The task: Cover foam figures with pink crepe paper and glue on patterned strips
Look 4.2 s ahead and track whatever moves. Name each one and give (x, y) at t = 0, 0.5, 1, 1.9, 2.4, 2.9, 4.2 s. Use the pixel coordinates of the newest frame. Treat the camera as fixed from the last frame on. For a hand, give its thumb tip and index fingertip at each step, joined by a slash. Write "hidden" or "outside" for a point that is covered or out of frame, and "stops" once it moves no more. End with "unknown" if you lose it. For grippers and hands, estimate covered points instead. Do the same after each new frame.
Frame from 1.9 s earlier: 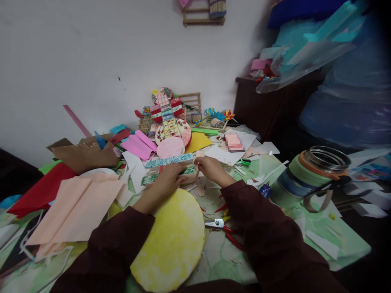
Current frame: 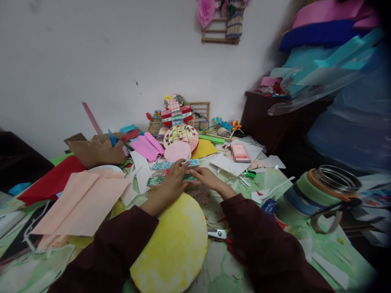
foam figure with yellow disc, pink paper and patterned strips: (173, 225) (172, 224) (170, 227) (129, 209) (162, 221) (164, 221) (177, 227)
left hand: (187, 181)/(191, 163) (189, 181)/(189, 175) (190, 184)/(194, 172) (173, 152)/(178, 153) (181, 171)/(181, 163) (177, 168)/(181, 161) (188, 175)/(188, 161)
right hand: (188, 170)/(186, 176) (193, 162)/(184, 173) (192, 188)/(186, 172) (182, 163)/(187, 159) (188, 175)/(191, 179) (184, 178)/(189, 184) (189, 185)/(195, 192)

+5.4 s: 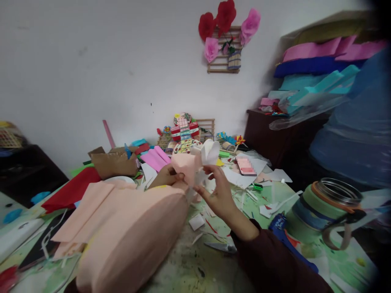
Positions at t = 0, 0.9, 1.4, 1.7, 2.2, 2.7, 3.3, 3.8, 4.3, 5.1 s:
foam figure with yellow disc, pink paper and patterned strips: (147, 224) (171, 254) (170, 258) (170, 258) (171, 259) (174, 254) (175, 249) (175, 248) (171, 247) (166, 252)
right hand: (194, 185)/(202, 168) (206, 209)/(207, 196) (204, 211)/(206, 193) (203, 212)/(205, 202) (201, 211)/(207, 217) (202, 209)/(207, 213) (208, 212)/(209, 202) (205, 212)/(208, 196) (212, 209)/(216, 201) (200, 216)/(206, 200)

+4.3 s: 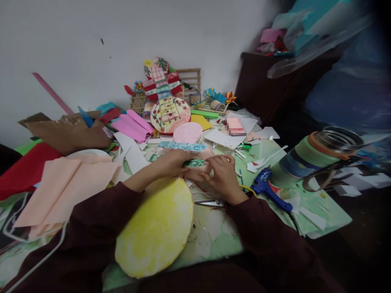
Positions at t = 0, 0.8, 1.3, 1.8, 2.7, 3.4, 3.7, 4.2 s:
foam figure with yellow disc, pink paper and patterned strips: (160, 211) (154, 217) (157, 212) (160, 203) (198, 194) (193, 202) (187, 199) (172, 164)
left hand: (193, 168)/(198, 160) (192, 177)/(194, 172) (186, 172)/(196, 158) (141, 147)/(151, 153) (148, 160)/(145, 174) (190, 150)/(186, 125) (178, 145)/(177, 123) (143, 129)/(134, 121)
right hand: (200, 172)/(205, 163) (188, 181)/(194, 164) (188, 176)/(194, 164) (197, 163)/(200, 153) (201, 143)/(198, 135) (192, 143)/(186, 137) (182, 140)/(175, 115) (206, 150)/(213, 129)

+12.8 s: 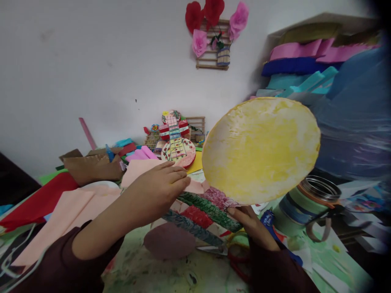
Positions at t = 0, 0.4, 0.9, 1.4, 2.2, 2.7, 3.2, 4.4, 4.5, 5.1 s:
foam figure with yellow disc, pink paper and patterned strips: (241, 164) (247, 146) (244, 148) (249, 148) (244, 145) (239, 149) (242, 149) (256, 153) (260, 154) (248, 151)
left hand: (179, 186)/(190, 185) (179, 191)/(197, 183) (184, 188)/(198, 182) (191, 194)/(203, 191) (184, 193)/(197, 188) (180, 193)/(194, 190) (193, 194)/(194, 193) (201, 197)/(193, 201) (202, 198)/(197, 201) (197, 192)/(198, 189)
right hand: (228, 207)/(219, 191) (241, 204)/(235, 200) (239, 212)/(232, 199) (247, 228)/(239, 203) (240, 196)/(250, 186) (228, 194)/(236, 210) (227, 197)/(239, 213) (209, 219)/(206, 207) (206, 215)/(203, 197) (210, 205)/(213, 189)

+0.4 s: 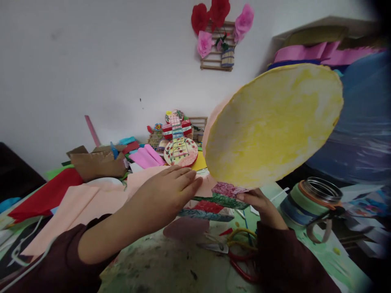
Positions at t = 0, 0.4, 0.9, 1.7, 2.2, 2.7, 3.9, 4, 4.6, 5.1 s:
foam figure with yellow disc, pink paper and patterned strips: (250, 146) (247, 148) (252, 149) (247, 145) (243, 149) (245, 149) (259, 153) (263, 153) (252, 151) (235, 148)
left hand: (184, 187)/(200, 181) (189, 185)/(202, 180) (195, 191)/(206, 189) (188, 190)/(201, 186) (185, 189)/(197, 188) (197, 191)/(197, 190) (204, 194)/(197, 198) (206, 195)/(200, 198) (201, 189)/(202, 186) (196, 185)/(199, 182)
right hand: (243, 203)/(238, 198) (241, 210)/(235, 197) (248, 226)/(240, 202) (242, 194)/(252, 186) (230, 193)/(238, 208) (229, 196)/(241, 211) (212, 216)/(210, 203) (209, 211)/(207, 194) (213, 202)/(216, 187) (241, 187)/(254, 176)

